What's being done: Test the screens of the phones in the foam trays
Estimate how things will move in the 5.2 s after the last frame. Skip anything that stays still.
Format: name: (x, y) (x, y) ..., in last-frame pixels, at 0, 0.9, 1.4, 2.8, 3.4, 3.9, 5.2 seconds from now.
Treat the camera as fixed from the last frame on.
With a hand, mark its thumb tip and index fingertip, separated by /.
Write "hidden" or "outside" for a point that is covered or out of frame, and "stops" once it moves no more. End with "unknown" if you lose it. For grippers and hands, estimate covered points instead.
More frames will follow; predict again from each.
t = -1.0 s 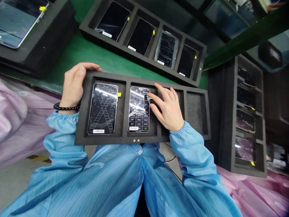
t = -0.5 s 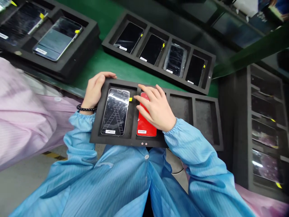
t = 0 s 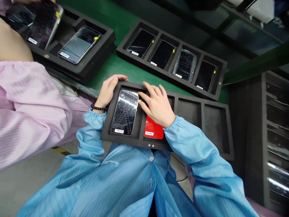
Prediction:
black foam tray with four slots: (168, 119) (166, 118) (165, 117) (164, 118) (164, 118) (164, 118) (180, 119)
smartphone with yellow tab: (125, 113) (125, 113) (125, 112) (124, 113) (124, 113) (126, 112) (130, 107)
smartphone with yellow tab: (155, 119) (153, 119) (154, 115) (151, 117) (152, 117) (152, 116) (166, 114)
left hand: (118, 76)/(127, 79) (118, 76)/(127, 79) (117, 76)/(127, 79) (117, 76)/(126, 78) (117, 75)/(127, 79) (117, 75)/(126, 79) (128, 113)/(131, 98)
right hand: (140, 101)/(139, 95) (135, 108)/(134, 101) (125, 121)/(125, 113) (121, 98)/(121, 94) (123, 113)/(125, 109) (127, 137)/(127, 129) (172, 115)/(169, 107)

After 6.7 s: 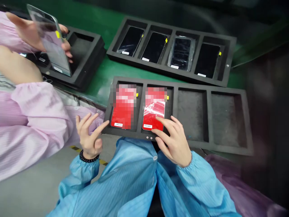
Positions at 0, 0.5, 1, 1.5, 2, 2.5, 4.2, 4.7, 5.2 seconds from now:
smartphone with yellow tab: (154, 110) (154, 110) (154, 110) (154, 110) (154, 110) (154, 110) (183, 145) (184, 151) (186, 158)
clear protective film with yellow tab: hidden hidden hidden hidden hidden hidden (192, 151) (202, 165) (220, 188)
left hand: (99, 142)/(106, 122) (108, 144)/(114, 121) (112, 143)/(115, 120) (112, 143)/(115, 121) (111, 142)/(114, 121) (144, 99)/(148, 86) (178, 138)/(179, 125) unknown
right hand: (158, 136)/(153, 132) (147, 137)/(144, 126) (147, 137)/(144, 126) (147, 136)/(143, 125) (147, 136)/(143, 124) (179, 128)/(173, 112) (209, 150)/(199, 161) unknown

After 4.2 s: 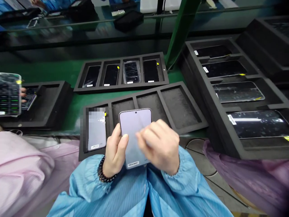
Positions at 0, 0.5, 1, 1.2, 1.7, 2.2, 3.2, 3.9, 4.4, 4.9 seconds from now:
smartphone with yellow tab: (97, 130) (97, 130) (97, 130) (97, 130) (97, 130) (97, 130) (97, 130) (97, 130) (96, 132) (90, 137)
smartphone with yellow tab: (136, 137) (140, 142) (144, 147) (144, 147) (144, 152) (143, 143) (134, 145) (117, 117) stops
clear protective film with yellow tab: (136, 139) (135, 145) (132, 153) (132, 158) (121, 134) (119, 131) (123, 129) hidden hidden hidden

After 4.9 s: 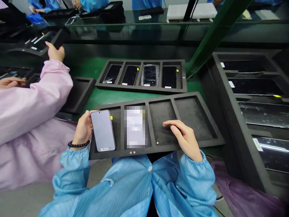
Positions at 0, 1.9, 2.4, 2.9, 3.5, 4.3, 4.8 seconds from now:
smartphone with yellow tab: (103, 131) (154, 162) (156, 158) (157, 155) (158, 151) (154, 154) (102, 119)
clear protective film with yellow tab: hidden (127, 169) (151, 155) (136, 132) (136, 128) (136, 148) (102, 119)
left hand: (91, 110)/(98, 115) (143, 158)/(146, 136) (150, 143)/(150, 128) unknown
right hand: (171, 125)/(164, 125) (127, 189)/(142, 208) (154, 128)/(154, 139) (173, 114)/(157, 118) (169, 111)/(155, 117) (163, 116)/(151, 127) (187, 123)/(180, 135)

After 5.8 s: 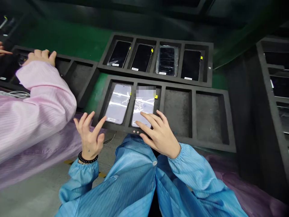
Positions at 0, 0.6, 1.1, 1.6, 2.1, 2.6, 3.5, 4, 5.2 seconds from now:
left hand: (104, 133)/(107, 117) (105, 133)/(109, 117) (105, 133)/(106, 114) (105, 133)/(106, 114) (104, 133)/(103, 114) (103, 118)/(108, 100) (124, 81)/(116, 78) (109, 109)/(112, 98) (100, 114)/(108, 101)
right hand: (141, 132)/(137, 124) (139, 134)/(135, 123) (138, 135)/(133, 120) (138, 135)/(134, 120) (138, 136)/(134, 119) (138, 135)/(134, 120) (160, 106)/(156, 95) (155, 112)/(151, 107) (156, 115)/(153, 105)

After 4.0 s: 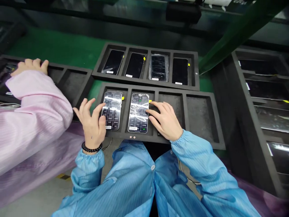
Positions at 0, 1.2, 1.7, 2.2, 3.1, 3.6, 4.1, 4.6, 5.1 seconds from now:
left hand: (104, 116)/(107, 104) (95, 121)/(103, 108) (93, 136)/(101, 121) (105, 126)/(110, 109) (109, 120)/(112, 108) (104, 119)/(106, 106) (111, 121)/(113, 106) (108, 105)/(110, 96) (116, 106)/(118, 97)
right hand: (150, 116)/(146, 111) (150, 119)/(147, 110) (150, 126)/(146, 120) (150, 126)/(146, 122) stops

